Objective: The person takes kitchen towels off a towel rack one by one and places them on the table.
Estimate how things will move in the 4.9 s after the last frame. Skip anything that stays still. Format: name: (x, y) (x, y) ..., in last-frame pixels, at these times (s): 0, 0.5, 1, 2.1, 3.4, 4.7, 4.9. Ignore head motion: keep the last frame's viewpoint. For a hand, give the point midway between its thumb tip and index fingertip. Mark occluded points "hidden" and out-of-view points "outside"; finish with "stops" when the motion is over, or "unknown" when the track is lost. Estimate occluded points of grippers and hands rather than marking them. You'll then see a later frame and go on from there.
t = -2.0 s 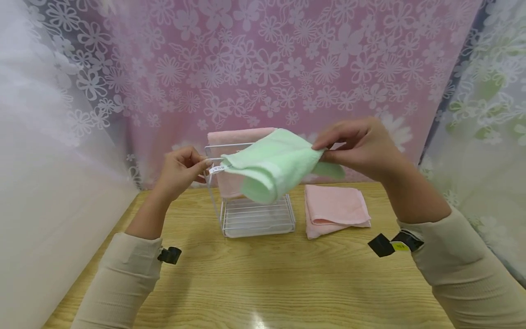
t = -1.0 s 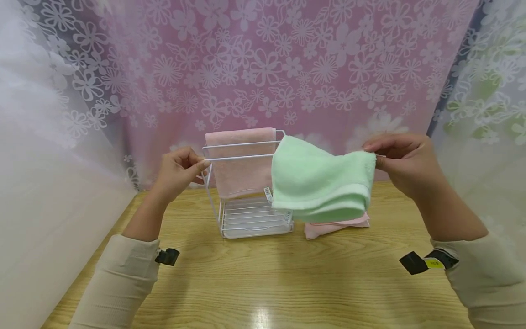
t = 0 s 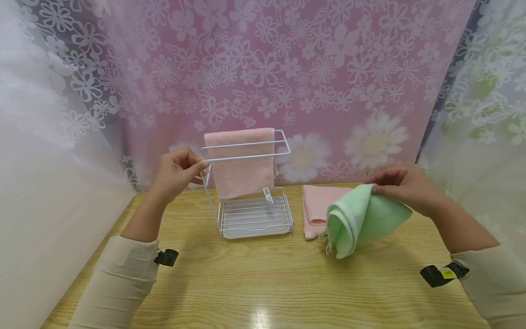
light green towel: (364, 218) (385, 225) (405, 232) (422, 219) (397, 207) (389, 212) (389, 212)
right hand: (372, 186) (392, 194) (414, 200) (432, 189) (402, 180) (387, 178) (383, 178)

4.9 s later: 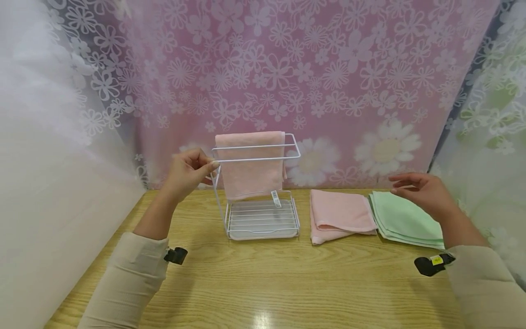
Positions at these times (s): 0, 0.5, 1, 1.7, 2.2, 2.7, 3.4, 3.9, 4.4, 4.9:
right hand: (394, 185) (383, 185) (371, 183) (355, 177) (341, 171) (330, 164) (307, 153) (300, 148) (293, 140) (282, 132)

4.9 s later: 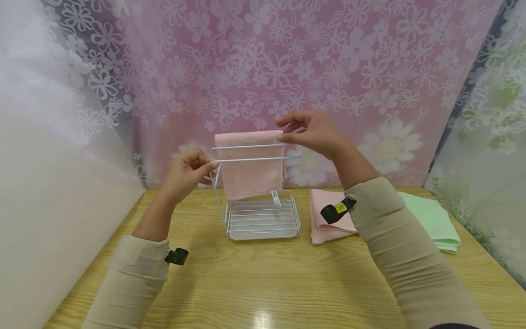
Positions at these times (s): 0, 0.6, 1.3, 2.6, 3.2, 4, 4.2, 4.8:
right hand: (282, 132) (267, 131) (258, 129) (265, 135) (266, 130) (265, 127) (266, 127) (271, 127)

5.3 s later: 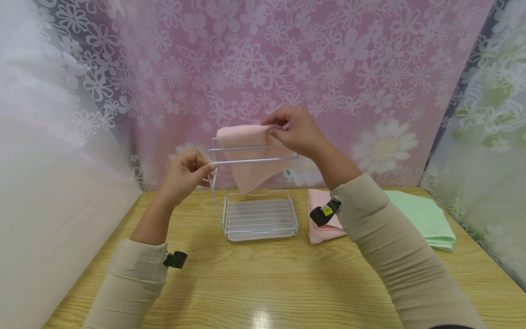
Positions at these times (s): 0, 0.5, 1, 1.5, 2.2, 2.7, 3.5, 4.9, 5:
pink towel with white label: (255, 154) (255, 151) (255, 149) (255, 146) (259, 145) (263, 148) (269, 154) (297, 168) (300, 168)
right hand: (272, 129) (274, 132) (277, 136) (280, 138) (286, 143) (293, 151) (314, 162) (356, 169) (357, 170)

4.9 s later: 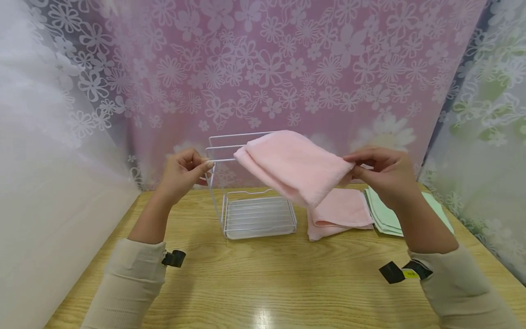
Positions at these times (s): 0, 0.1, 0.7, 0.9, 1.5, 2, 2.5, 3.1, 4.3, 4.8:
pink towel with white label: (293, 165) (296, 165) (326, 166) (336, 163) (364, 183) (351, 204) (342, 222) (344, 241) hidden hidden
right hand: (352, 166) (354, 167) (386, 159) (397, 153) (403, 155) (380, 176) (364, 194) (365, 208) unknown

